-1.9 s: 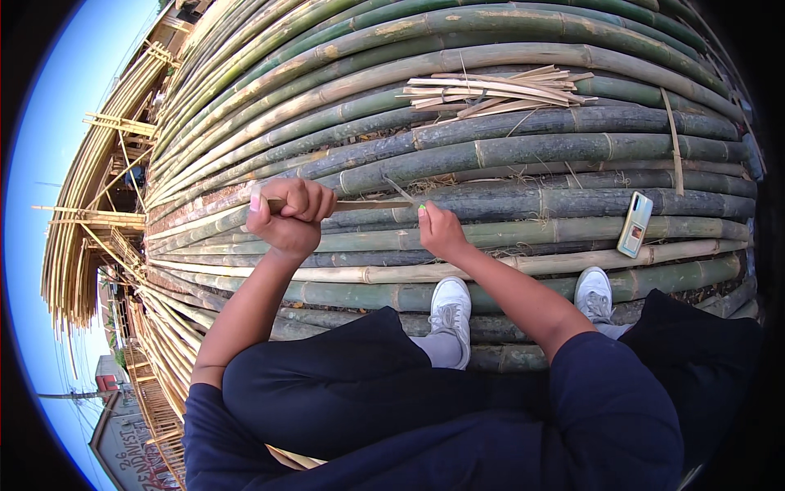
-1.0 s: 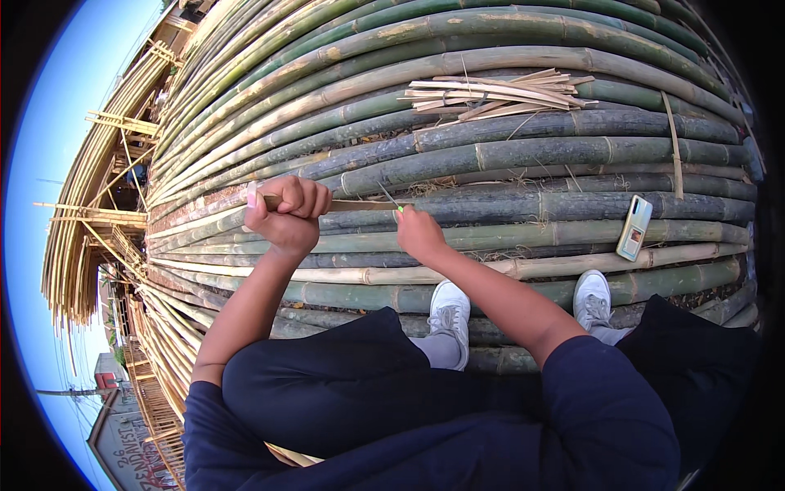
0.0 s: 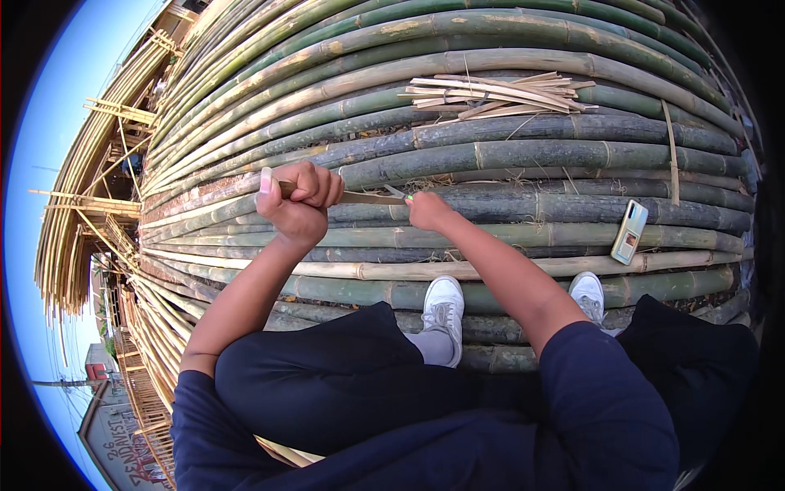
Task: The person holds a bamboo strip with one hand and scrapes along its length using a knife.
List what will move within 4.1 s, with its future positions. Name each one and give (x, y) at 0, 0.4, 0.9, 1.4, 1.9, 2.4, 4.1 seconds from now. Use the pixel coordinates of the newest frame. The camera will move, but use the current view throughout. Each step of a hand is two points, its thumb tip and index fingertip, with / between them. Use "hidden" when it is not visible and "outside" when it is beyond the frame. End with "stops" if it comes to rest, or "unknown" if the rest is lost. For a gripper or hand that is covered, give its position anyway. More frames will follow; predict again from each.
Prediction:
flat bamboo strip: (352, 196) (339, 195) (336, 201) (333, 199) (339, 199) (338, 199) (346, 195)
small green-handled knife: (404, 196) (404, 199) (392, 206) (402, 200) (405, 200) (397, 198) (417, 205)
left hand: (255, 179)/(292, 201) (242, 177)/(281, 199) (246, 187)/(279, 205) (239, 188)/(276, 205) (245, 188)/(282, 206) (252, 185)/(280, 203) (250, 180)/(286, 202)
right hand: (406, 201)/(413, 208) (408, 206)/(416, 215) (403, 214)/(410, 219) (411, 207)/(416, 208) (409, 212)/(415, 212) (403, 208)/(410, 210) (416, 214)/(422, 214)

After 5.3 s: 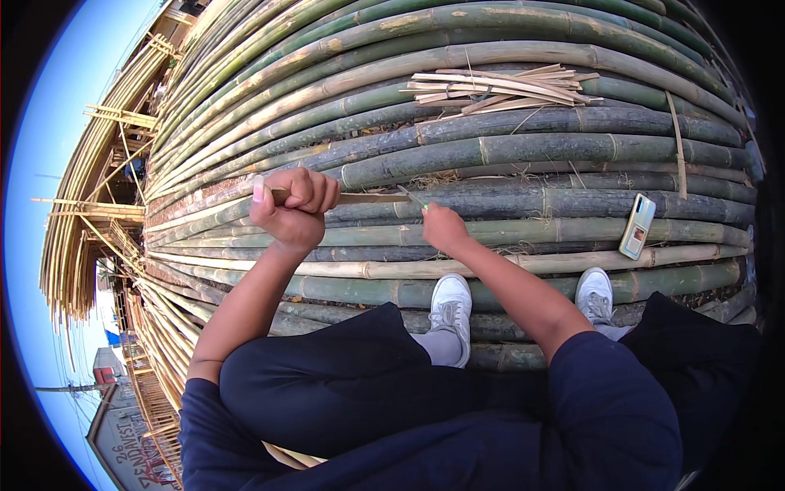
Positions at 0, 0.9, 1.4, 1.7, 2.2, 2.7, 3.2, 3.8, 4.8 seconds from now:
small green-handled knife: (420, 204) (396, 186) (395, 203) (412, 191) (375, 162) (368, 197) (395, 203) (374, 199) (368, 195)
left hand: (258, 183)/(290, 202) (244, 191)/(283, 209) (295, 205)/(311, 226) (245, 193)/(278, 210) (244, 192)/(278, 211) (242, 182)/(283, 204) (250, 182)/(288, 203) (245, 188)/(286, 209) (252, 176)/(288, 199)
right hand: (425, 214)/(432, 214) (405, 201)/(413, 202) (404, 215)/(412, 218) (414, 199)/(421, 208) (387, 177)/(396, 192) (379, 200)/(390, 208) (400, 211)/(411, 215) (384, 214)/(395, 219) (381, 212)/(390, 213)

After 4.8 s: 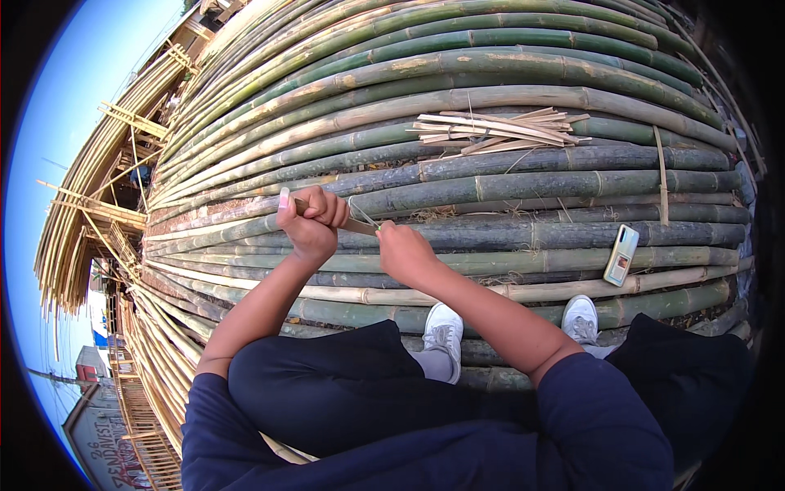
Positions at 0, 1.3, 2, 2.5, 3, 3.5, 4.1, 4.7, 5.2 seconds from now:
small green-handled knife: (373, 223) (406, 258) (379, 222) (427, 259) (391, 229) (388, 228) (439, 230) (410, 247) (440, 265)
left hand: (282, 194)/(308, 218) (296, 189)/(319, 219) (268, 186)/(296, 211) (269, 188)/(298, 212) (268, 191)/(299, 215) (269, 192)/(298, 215) (272, 188)/(296, 215) (279, 183)/(303, 211) (288, 174)/(310, 207)
right hand: (384, 238)/(391, 240) (410, 264)/(415, 267) (385, 231)/(393, 240) (432, 271)/(434, 268) (397, 242)/(404, 247) (401, 237)/(408, 243) (441, 239)/(447, 244) (409, 247)/(414, 254) (439, 271)/(443, 271)

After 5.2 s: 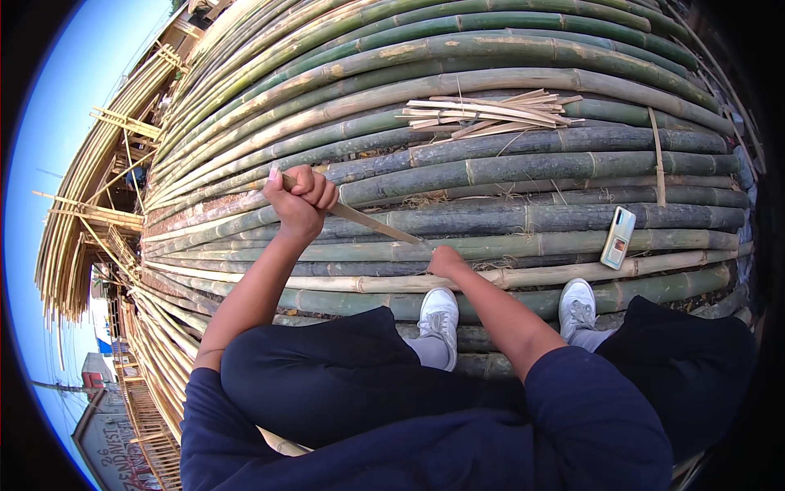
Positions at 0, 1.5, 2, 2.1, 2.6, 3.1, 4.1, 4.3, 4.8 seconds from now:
small green-handled knife: (432, 249) (416, 239) (379, 221) (376, 219) (416, 238) (434, 252) (385, 225) (409, 237) (382, 224)
right hand: (431, 255)/(435, 256) (417, 248)/(421, 248) (383, 233)/(389, 238) (381, 233)/(387, 236) (418, 258)/(422, 254) (437, 263)/(441, 262) (390, 234)/(396, 238) (409, 242)/(415, 245) (388, 233)/(393, 235)

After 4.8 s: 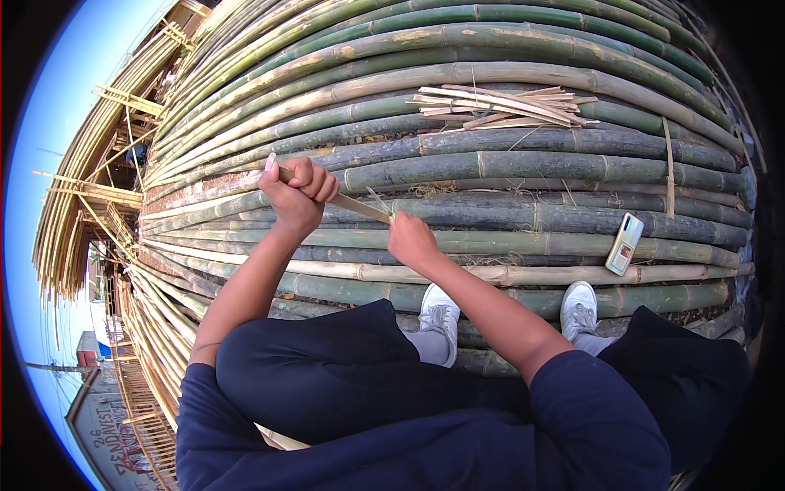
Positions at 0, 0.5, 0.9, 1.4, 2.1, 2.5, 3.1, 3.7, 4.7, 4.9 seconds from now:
small green-handled knife: (389, 214) (392, 195) (391, 213) (397, 169) (416, 243) (391, 208) (390, 230) (398, 231) (397, 219) (418, 247)
left hand: (267, 153)/(292, 188) (273, 157)/(296, 191) (297, 177)/(311, 205) (261, 155)/(283, 189) (261, 160)/(284, 192) stops
right hand: (395, 223)/(400, 225) (401, 212)/(406, 215) (402, 227)/(405, 224) (405, 177)/(409, 189) (421, 260)/(421, 253) (405, 233)/(408, 233) (398, 249)/(403, 249) (398, 243)/(403, 250) (407, 241)/(413, 250) (417, 264)/(423, 266)

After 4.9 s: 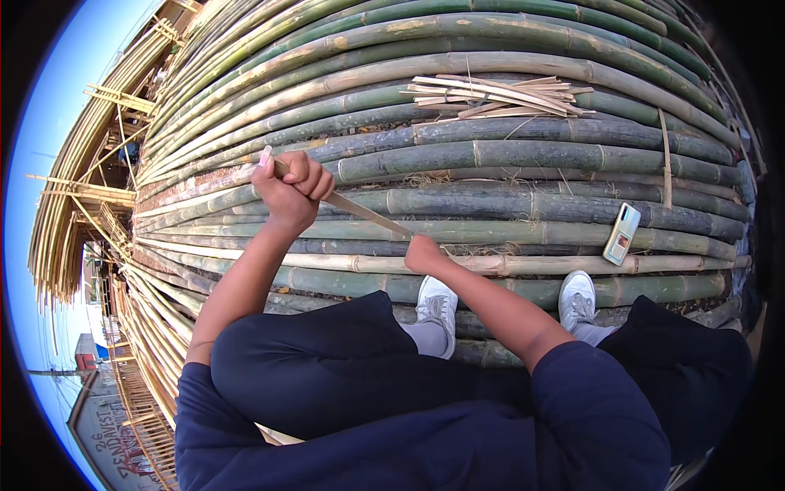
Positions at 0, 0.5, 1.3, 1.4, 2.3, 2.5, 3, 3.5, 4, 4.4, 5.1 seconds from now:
flat bamboo strip: (331, 204) (330, 205) (337, 205) (332, 205) (334, 206) (335, 206) (337, 206) (340, 207) (348, 207) (349, 204) (338, 206)
small green-handled knife: (411, 238) (391, 227) (409, 234) (400, 213) (417, 243) (398, 216) (408, 222) (413, 243) (407, 230) (417, 240) (399, 222)
right hand: (410, 255)/(416, 258) (398, 245)/(402, 245) (411, 241)/(417, 247) (404, 232)/(411, 240) (418, 252)/(425, 257) (406, 237)/(411, 245) (409, 239)/(415, 243) (415, 256)/(418, 256) (411, 240)/(416, 250) (416, 249)/(420, 253) (405, 237)/(410, 244)

